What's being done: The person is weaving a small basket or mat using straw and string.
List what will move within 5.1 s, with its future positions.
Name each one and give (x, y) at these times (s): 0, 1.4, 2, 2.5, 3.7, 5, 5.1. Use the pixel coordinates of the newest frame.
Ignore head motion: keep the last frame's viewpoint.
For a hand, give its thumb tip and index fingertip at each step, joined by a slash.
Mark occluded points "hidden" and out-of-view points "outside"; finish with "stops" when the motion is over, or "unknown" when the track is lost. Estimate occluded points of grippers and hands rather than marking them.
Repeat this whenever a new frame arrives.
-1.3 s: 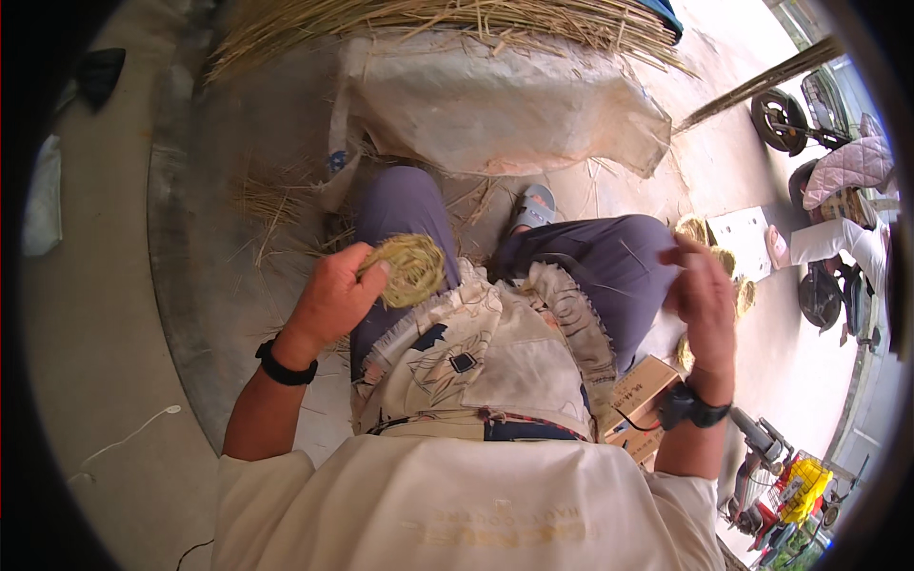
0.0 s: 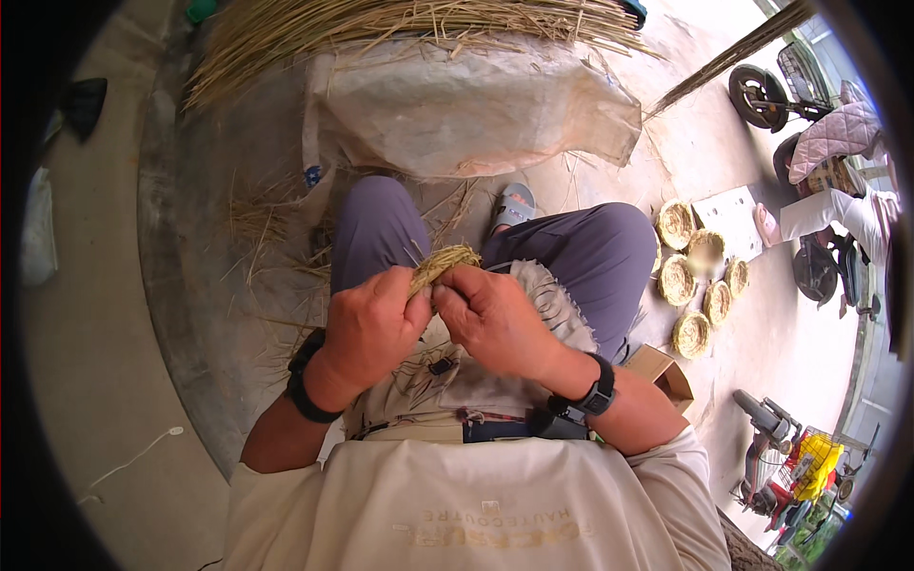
coiled straw basket base: (444, 267) (345, 300) (425, 353) (443, 362) (482, 362) (400, 259) (421, 270)
needle with string: hidden (748, 209) (427, 285) (521, 239) hidden (670, 237) (592, 240)
left hand: (419, 291)/(410, 284) (329, 310)/(315, 305) (398, 349)/(416, 312) (427, 354)/(458, 327) (457, 357)/(450, 349) (378, 259)/(365, 269) (400, 269)/(386, 277)
right hand: (441, 299)/(446, 304) (762, 215)/(747, 196) (462, 307)/(440, 277) (501, 253)/(473, 286) (498, 259)/(468, 269) (692, 262)/(673, 245) (600, 287)/(584, 268)

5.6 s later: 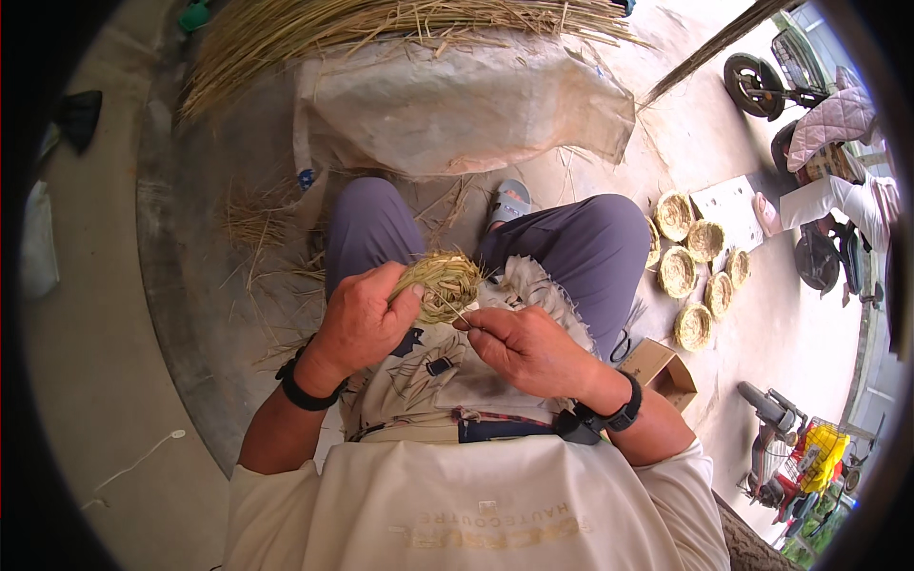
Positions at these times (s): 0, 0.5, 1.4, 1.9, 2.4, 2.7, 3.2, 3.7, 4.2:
coiled straw basket base: (440, 287) (452, 280) (483, 314) (354, 296) (421, 353) (430, 360) (443, 362) (457, 361) (466, 342)
needle with string: (453, 310) (423, 271) (460, 190) (433, 241) (406, 293) (516, 304) (444, 327) (484, 333) (427, 427)
left hand: (417, 286)/(398, 291) (429, 301)/(418, 300) (458, 328)/(443, 323) (333, 305)/(316, 305) (399, 344)/(406, 317) (407, 350)/(429, 321) (414, 353)/(433, 326) (427, 349)/(425, 344) (443, 345)/(433, 344)
right hand: (472, 337)/(464, 328) (448, 309)/(454, 316) (452, 212)/(463, 224) (742, 192)/(720, 173) (442, 318)/(426, 282) (510, 340)/(508, 333) (456, 318)/(459, 327) (478, 365)/(486, 358) (438, 422)/(414, 408)

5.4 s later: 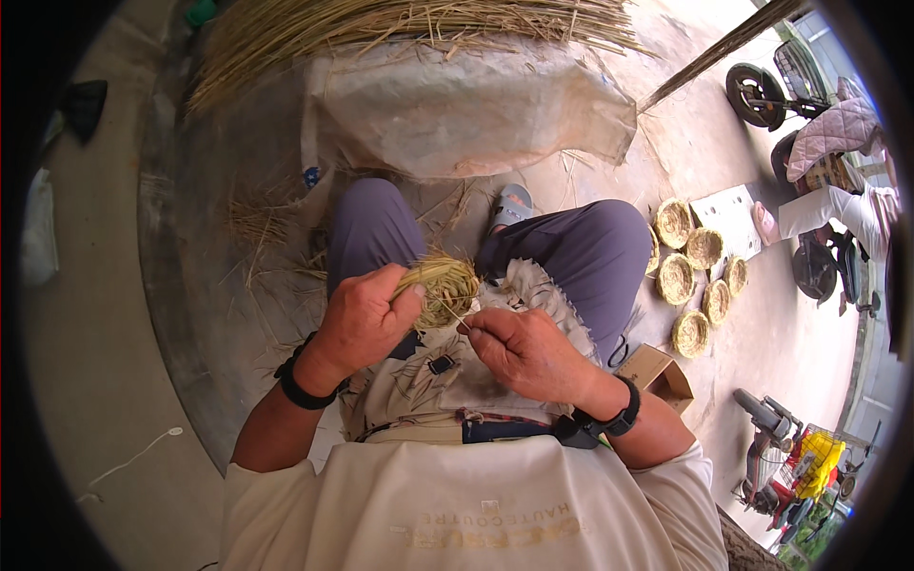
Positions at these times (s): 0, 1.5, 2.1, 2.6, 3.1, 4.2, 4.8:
coiled straw basket base: (440, 290) (476, 332) (411, 325) (445, 355) (452, 359) (472, 342) (402, 285)
needle with string: (454, 314) (469, 264) (652, 207) (550, 268) (443, 317) (450, 436) (684, 236)
left hand: (417, 287)/(398, 294) (454, 344)/(437, 335) (382, 321)/(363, 316) (426, 343)/(447, 307) (425, 348)/(434, 326) (442, 345)/(450, 327) (379, 283)/(369, 292)
right hand: (476, 338)/(466, 331) (487, 257)/(464, 245) (670, 219)/(652, 195) (529, 300)/(518, 323) (453, 344)/(473, 337) (458, 424)/(437, 418) (706, 248)/(683, 230)

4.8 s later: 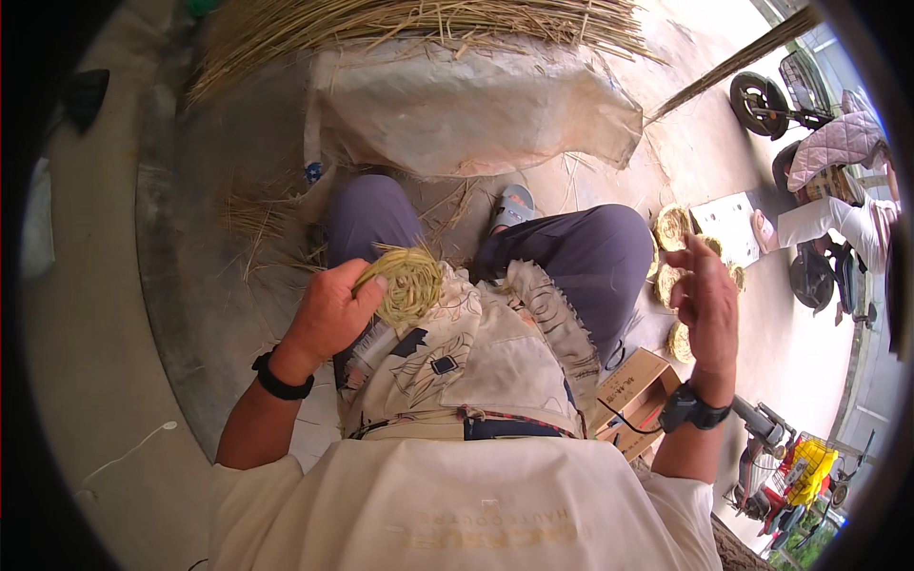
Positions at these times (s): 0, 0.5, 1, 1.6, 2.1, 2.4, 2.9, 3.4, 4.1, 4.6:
coiled straw basket base: (404, 283) (438, 291) (448, 283) (457, 284) (475, 322) (473, 326) (352, 300) (414, 352) (459, 363) (455, 365)
needle with string: (685, 243) (459, 307) (456, 317) (450, 305) (452, 252) (475, 223) (648, 230) (643, 229) (577, 249) (475, 324)
left hand: (381, 281)/(371, 289) (410, 293)/(402, 291) (425, 296)/(409, 298) (433, 302)/(417, 302) (457, 338)/(449, 329) (449, 337)/(437, 332) (335, 310)/(318, 307) (386, 344)/(417, 306) (438, 348)/(472, 327) (414, 354)/(428, 330)
right hand: (707, 255)/(685, 236) (480, 331)/(469, 324) (470, 335)/(466, 333) (458, 323)/(462, 333) (449, 274)/(459, 276) (466, 252)/(448, 250) (667, 251)/(645, 227) (637, 243)/(641, 224) (546, 265)/(515, 286) (475, 365)/(496, 350)

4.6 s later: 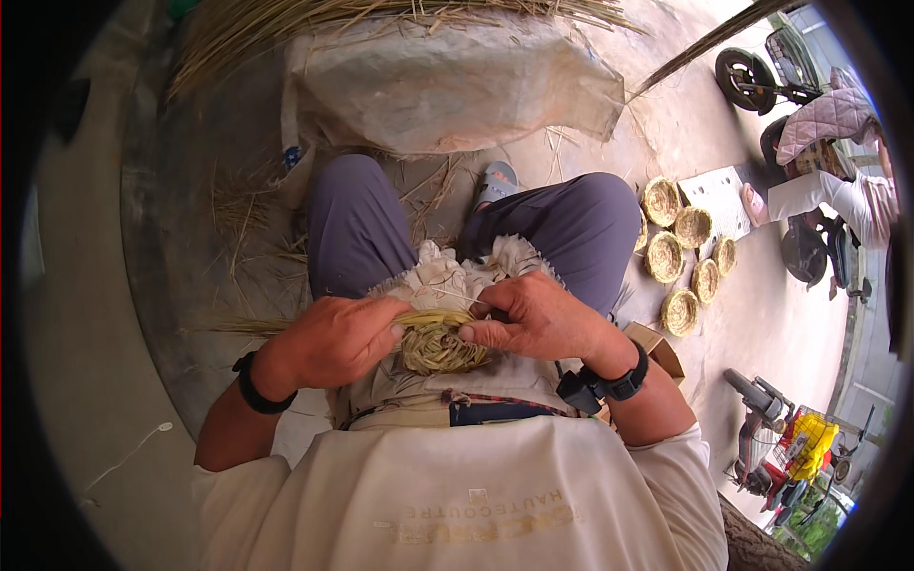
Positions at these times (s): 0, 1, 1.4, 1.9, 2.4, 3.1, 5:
coiled straw basket base: (441, 341) (461, 323) (422, 287) (436, 276) (447, 266) (445, 265) (455, 341)
needle with string: (460, 297) (438, 418) (595, 197) (449, 294) (451, 291) hidden (553, 215)
left hand: (397, 331)/(411, 305) (432, 319)/(427, 313) (397, 280)/(386, 284) (408, 272)/(399, 271) (418, 274)/(411, 272) (418, 285)/(413, 274) (430, 326)/(453, 297)
right hand: (461, 339)/(483, 325) (438, 417)/(418, 407) (608, 244)/(589, 226) (470, 319)/(465, 312) (457, 307)/(462, 303) (456, 283)/(471, 286) (520, 241)/(495, 270)

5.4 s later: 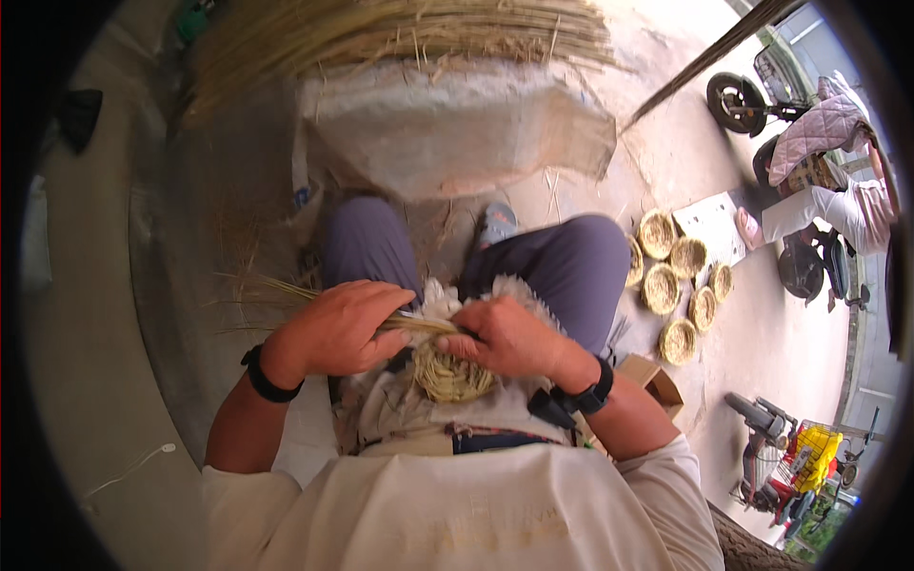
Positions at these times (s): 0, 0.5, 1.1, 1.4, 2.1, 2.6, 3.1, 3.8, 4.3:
coiled straw basket base: (453, 367) (549, 322) (538, 322) (545, 316) stops
small bunch of straw stalks: hidden hidden hidden hidden hidden hidden hidden (507, 59) outside
left hand: (399, 341)/(406, 307) (302, 63)/(302, 45) outside (469, 7)/(461, 6) (439, 11)/(445, 6) (503, 48)/(511, 38) (493, 48)/(494, 43) (482, 63)/(481, 53) outside
right hand: (443, 346)/(460, 336) (548, 292)/(557, 298) (542, 301)/(543, 293) (551, 300)/(550, 291) stops

